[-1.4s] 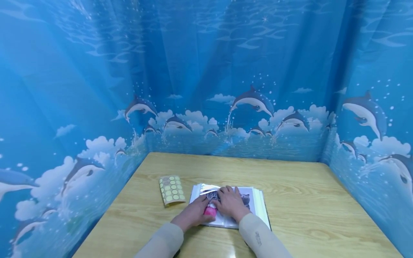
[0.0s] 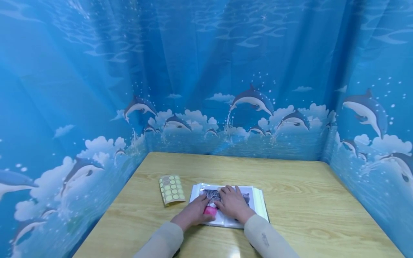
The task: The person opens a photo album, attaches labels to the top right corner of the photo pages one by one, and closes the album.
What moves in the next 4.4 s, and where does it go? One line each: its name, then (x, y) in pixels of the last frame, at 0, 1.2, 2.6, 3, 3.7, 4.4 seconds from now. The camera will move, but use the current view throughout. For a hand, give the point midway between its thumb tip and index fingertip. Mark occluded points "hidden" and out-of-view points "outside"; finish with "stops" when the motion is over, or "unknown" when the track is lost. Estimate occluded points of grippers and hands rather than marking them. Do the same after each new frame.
left hand: (212, 208) (211, 208) (211, 207) (204, 201) (189, 192) (167, 182)
right hand: (216, 196) (215, 196) (247, 199) (249, 203) stops

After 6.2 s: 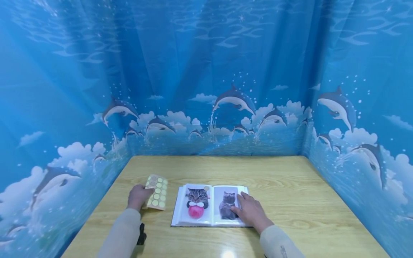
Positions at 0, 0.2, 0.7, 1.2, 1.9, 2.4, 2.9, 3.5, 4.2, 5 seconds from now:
sheet of round gold stickers: (156, 193) (157, 189) (170, 179) (186, 179) (203, 186) (209, 189) (216, 190) (218, 194) stops
left hand: (148, 190) (149, 184) (162, 175) (180, 174) (197, 180) (204, 182) (210, 183) (217, 187) stops
right hand: (234, 202) (234, 202) (234, 201) (234, 202) (235, 201) (235, 197) (229, 186) (219, 186) stops

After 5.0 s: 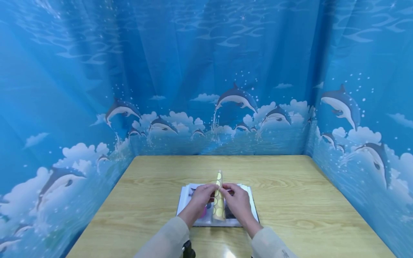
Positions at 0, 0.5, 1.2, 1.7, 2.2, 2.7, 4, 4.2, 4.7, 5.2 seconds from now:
sheet of round gold stickers: (219, 196) (221, 197) (222, 197) (220, 197) (219, 196) (204, 193) (166, 198) (168, 198) (165, 198) (165, 198)
round gold sticker label: hidden hidden hidden hidden (229, 188) (231, 187) (238, 189) stops
left hand: (219, 188) (221, 189) (221, 190) (219, 189) (213, 187) (196, 185) (153, 189) (159, 187) (187, 186) (206, 191)
right hand: (220, 188) (221, 188) (223, 188) (226, 188) (229, 187) (233, 188) (240, 190) stops

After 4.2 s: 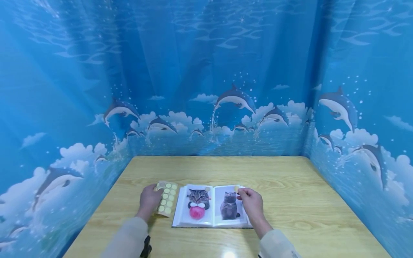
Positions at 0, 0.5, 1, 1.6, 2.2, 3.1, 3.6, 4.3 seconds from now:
left hand: (157, 188) (185, 187) (204, 192) (221, 204) (228, 212) stops

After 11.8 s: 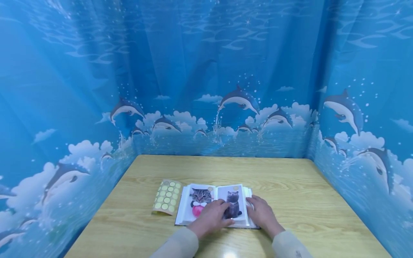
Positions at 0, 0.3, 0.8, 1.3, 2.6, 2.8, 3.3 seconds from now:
left hand: (232, 214) (232, 214) (228, 211) (217, 204) (189, 207) (187, 209) (183, 210)

